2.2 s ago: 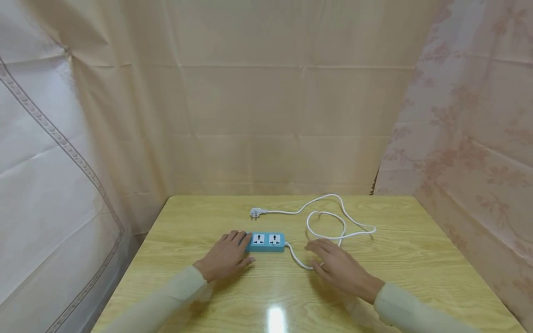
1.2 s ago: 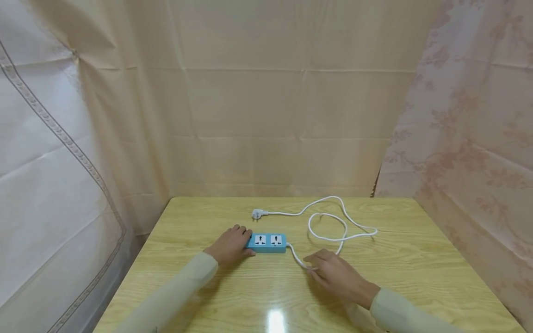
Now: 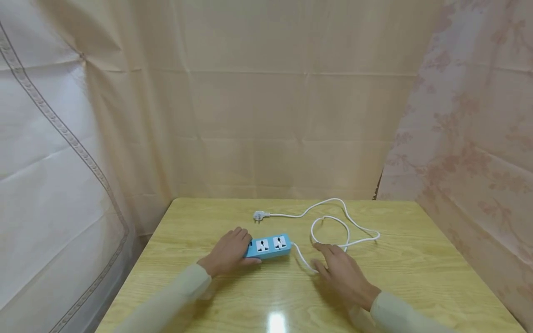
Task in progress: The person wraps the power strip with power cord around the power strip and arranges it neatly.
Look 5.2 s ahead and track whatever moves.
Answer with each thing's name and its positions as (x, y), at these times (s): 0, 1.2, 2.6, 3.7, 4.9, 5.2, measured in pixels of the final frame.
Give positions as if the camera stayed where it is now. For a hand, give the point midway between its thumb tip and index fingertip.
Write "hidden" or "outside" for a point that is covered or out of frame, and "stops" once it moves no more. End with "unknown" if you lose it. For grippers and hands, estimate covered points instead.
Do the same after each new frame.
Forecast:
blue power strip with white cord: (266, 247) (271, 252) (280, 268) (287, 297) (275, 262) (275, 258)
left hand: (256, 252) (260, 256) (274, 272) (273, 298) (268, 269) (267, 266)
right hand: (314, 253) (305, 258) (296, 272) (301, 281) (290, 260) (290, 257)

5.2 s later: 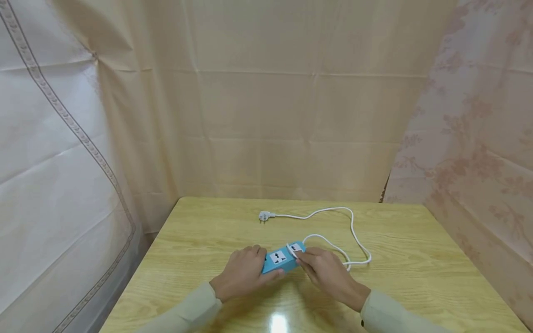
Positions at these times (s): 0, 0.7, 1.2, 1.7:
blue power strip with white cord: (281, 259) (278, 245) (274, 239) (277, 245)
left hand: (273, 267) (272, 255) (269, 246) (272, 249)
right hand: (296, 258) (299, 259) (300, 267) (307, 265)

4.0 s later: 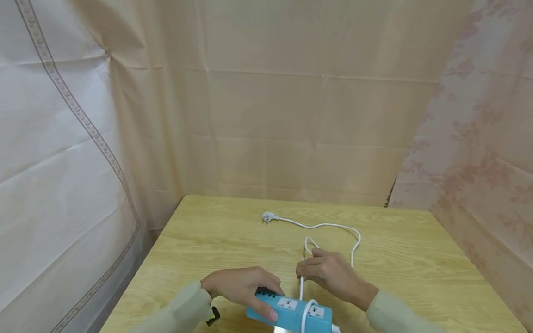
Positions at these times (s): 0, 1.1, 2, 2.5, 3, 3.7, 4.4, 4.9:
blue power strip with white cord: (289, 313) (285, 286) (284, 266) (284, 260) (285, 258) (286, 254) (292, 258) (292, 258)
left hand: (279, 310) (278, 293) (277, 274) (277, 269) (278, 266) (280, 259) (285, 260) (286, 259)
right hand: (299, 279) (300, 270) (302, 265) (303, 264) (305, 265) (306, 268) (305, 274) (302, 273)

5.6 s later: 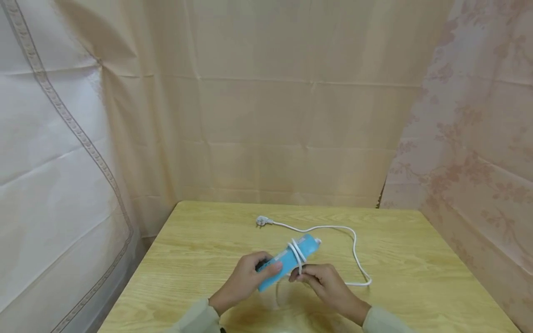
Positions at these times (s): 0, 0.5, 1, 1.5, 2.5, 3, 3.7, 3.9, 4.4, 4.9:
blue power strip with white cord: (286, 262) (290, 273) (292, 286) (293, 309) (290, 301) (288, 295) (284, 281) (283, 279) (283, 274) (281, 268)
left hand: (280, 266) (283, 273) (284, 285) (286, 305) (282, 302) (281, 297) (278, 287) (278, 286) (277, 280) (275, 276)
right hand: (295, 279) (295, 286) (305, 287) (294, 297) (296, 283) (297, 278) (297, 269) stops

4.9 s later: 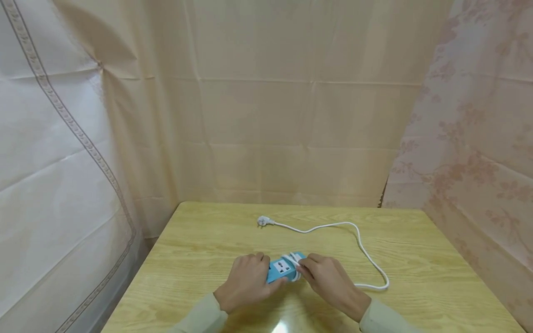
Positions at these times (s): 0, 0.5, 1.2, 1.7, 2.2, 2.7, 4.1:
blue power strip with white cord: (282, 268) (281, 259) (283, 255) (288, 261) (289, 265) (289, 265) (296, 287)
left hand: (276, 277) (274, 269) (276, 263) (281, 266) (283, 269) (282, 270) (289, 288)
right hand: (300, 268) (303, 271) (303, 277) (303, 280) (299, 281) (300, 279) (306, 288)

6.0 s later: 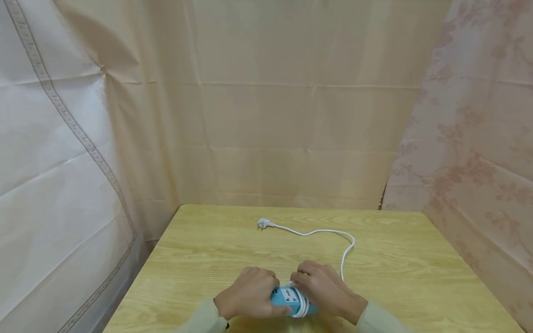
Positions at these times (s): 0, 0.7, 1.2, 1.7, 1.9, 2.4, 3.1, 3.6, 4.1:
blue power strip with white cord: (290, 301) (287, 291) (286, 286) (282, 278) (282, 275) (284, 270) (284, 263) (277, 256) (282, 253)
left hand: (282, 304) (281, 295) (281, 292) (276, 284) (276, 281) (278, 278) (276, 271) (272, 264) (276, 263)
right hand: (292, 284) (297, 276) (301, 272) (300, 268) (300, 266) (302, 265) (304, 269) (305, 271) (304, 274)

